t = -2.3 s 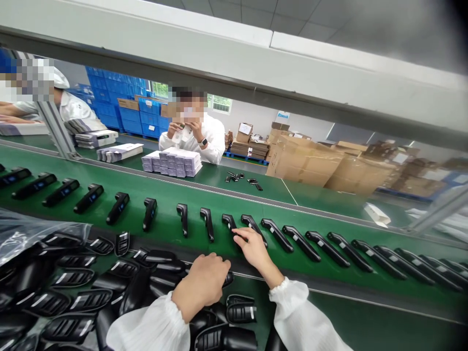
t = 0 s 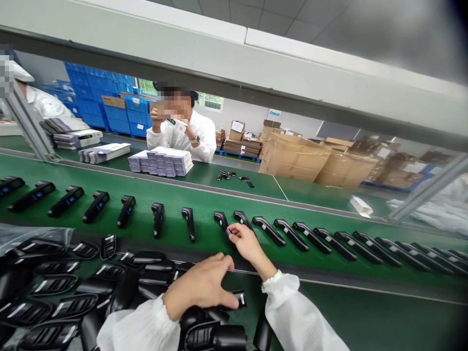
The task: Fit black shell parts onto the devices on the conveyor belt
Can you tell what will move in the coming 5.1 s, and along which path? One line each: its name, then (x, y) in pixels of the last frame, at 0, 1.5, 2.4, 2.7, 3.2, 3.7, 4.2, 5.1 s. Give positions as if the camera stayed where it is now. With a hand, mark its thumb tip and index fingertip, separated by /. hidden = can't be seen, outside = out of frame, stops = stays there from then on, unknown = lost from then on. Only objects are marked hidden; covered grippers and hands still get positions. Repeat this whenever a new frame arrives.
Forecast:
black plastic shell: hidden (194, 274) (210, 242) (224, 234) hidden hidden hidden hidden
left hand: (232, 296)/(230, 273) (186, 273)/(195, 274) (196, 261)/(200, 257) (189, 284)/(200, 275) (185, 276)/(197, 267) (144, 265)/(159, 249) (152, 261)/(161, 254) (165, 268)/(175, 261)
right hand: (230, 235)/(226, 230) (229, 239)/(225, 229) (212, 249)/(204, 240) (224, 237)/(223, 227) (217, 236)/(218, 226) (210, 234)/(207, 228) (215, 225)/(219, 220) (213, 231)/(217, 227)

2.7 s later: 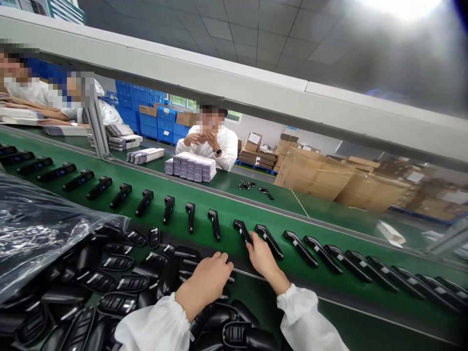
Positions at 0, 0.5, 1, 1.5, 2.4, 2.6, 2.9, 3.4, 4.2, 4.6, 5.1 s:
black plastic shell: hidden hidden hidden hidden hidden hidden (226, 244) (236, 236) hidden hidden hidden
black plastic shell: hidden hidden hidden hidden hidden hidden hidden (194, 272) (217, 246) (234, 236) (239, 230)
left hand: (220, 280)/(229, 275) (219, 272)/(227, 266) (185, 256)/(195, 244) (191, 253)/(196, 249) (202, 261)/(208, 257) (192, 243)/(201, 243) (218, 245)/(225, 249) (190, 287)/(202, 272) (225, 259)/(215, 246) (204, 285)/(205, 268) (213, 252)/(208, 250)
right hand: (250, 243)/(248, 233) (246, 240)/(245, 231) (237, 238)/(234, 232) (242, 230)/(244, 226) (239, 235)/(241, 233) (235, 232)/(237, 231) (226, 222)/(220, 236) (236, 237)/(233, 233) (216, 251)/(217, 250) (235, 239)/(231, 230) (232, 232)/(233, 227)

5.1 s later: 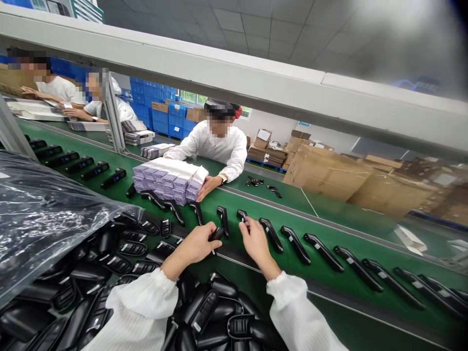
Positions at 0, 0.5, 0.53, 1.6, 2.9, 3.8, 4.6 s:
black plastic shell: (216, 235) (212, 242) (212, 242) (205, 232) hidden hidden hidden
left hand: (220, 243)/(216, 241) (207, 259)/(213, 250) (206, 257)/(213, 251) (199, 241)/(203, 238) (187, 233)/(185, 232) (185, 259)/(182, 255) (213, 257)/(216, 259)
right hand: (239, 225)/(240, 221) (236, 232)/(235, 221) (237, 232)/(237, 220) (235, 232)/(236, 225) (237, 238)/(239, 232) (235, 236)/(228, 224) (248, 241)/(244, 228)

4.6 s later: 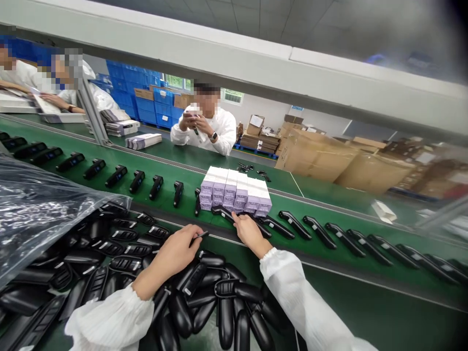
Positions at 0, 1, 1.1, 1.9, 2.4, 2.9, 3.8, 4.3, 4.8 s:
black plastic shell: hidden (218, 233) (218, 233) (218, 233) (220, 234) (233, 225) hidden hidden hidden
black plastic shell: hidden hidden hidden hidden hidden hidden (224, 226) (235, 213) hidden
left hand: (201, 239)/(204, 240) (222, 291)/(222, 292) (223, 290)/(222, 292) (225, 279)/(229, 282) (218, 228)/(217, 230) (231, 225)/(226, 225) (217, 232)/(225, 223) (208, 243)/(223, 235) (213, 225)/(214, 226)
right hand: (236, 224)/(232, 213) (236, 258)/(228, 255) (243, 258)/(233, 256) (252, 235)/(250, 231) (244, 220)/(246, 216) (238, 222)/(239, 215) (225, 223)/(220, 213) (237, 217)/(236, 209) (221, 221)/(220, 212)

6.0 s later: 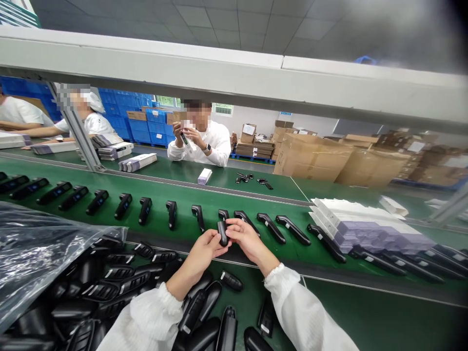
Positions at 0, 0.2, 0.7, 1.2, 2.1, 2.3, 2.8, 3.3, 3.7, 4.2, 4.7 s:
black plastic shell: (222, 233) (231, 230) (240, 224) hidden hidden hidden hidden hidden hidden hidden hidden
black plastic shell: hidden hidden (225, 247) (225, 230) hidden hidden hidden hidden hidden hidden hidden
black plastic shell: hidden hidden hidden hidden (211, 244) (211, 237) (230, 226) hidden hidden hidden hidden
black plastic shell: hidden hidden hidden hidden hidden hidden (235, 276) (210, 247) (221, 228) (227, 226) hidden
left hand: (220, 232)/(224, 238) (232, 262)/(230, 253) (218, 255)/(223, 253) (211, 253)/(210, 244) (201, 237)/(205, 236) (206, 234)/(207, 232) (226, 280)/(229, 275) (201, 250)/(212, 246) (194, 274)/(197, 253) (192, 278)/(207, 255) (203, 219)/(202, 229)
right hand: (226, 234)/(225, 223) (232, 231)/(231, 226) (241, 227)/(242, 219) (225, 236)/(220, 233) (204, 250)/(203, 236) (212, 240)/(207, 235) (231, 230)/(232, 220) (225, 224)/(226, 218) (217, 232)/(216, 229) (228, 230)/(231, 227) (213, 236)/(207, 225)

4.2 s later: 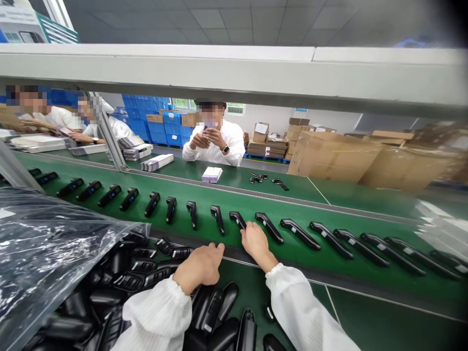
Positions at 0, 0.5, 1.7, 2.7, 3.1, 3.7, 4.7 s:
black plastic shell: hidden hidden hidden hidden (218, 248) (246, 230) hidden
left hand: (211, 276)/(224, 255) (220, 219)/(219, 228) (206, 243)/(202, 244) (202, 272)/(211, 257) (223, 246)/(219, 247) (236, 294)/(236, 273) (236, 236)/(229, 232)
right hand: (244, 230)/(246, 227) (231, 236)/(225, 224) (249, 227)/(251, 216) (251, 233)/(246, 222) (253, 228)/(254, 219) (242, 234)/(241, 226) (236, 224)/(234, 222)

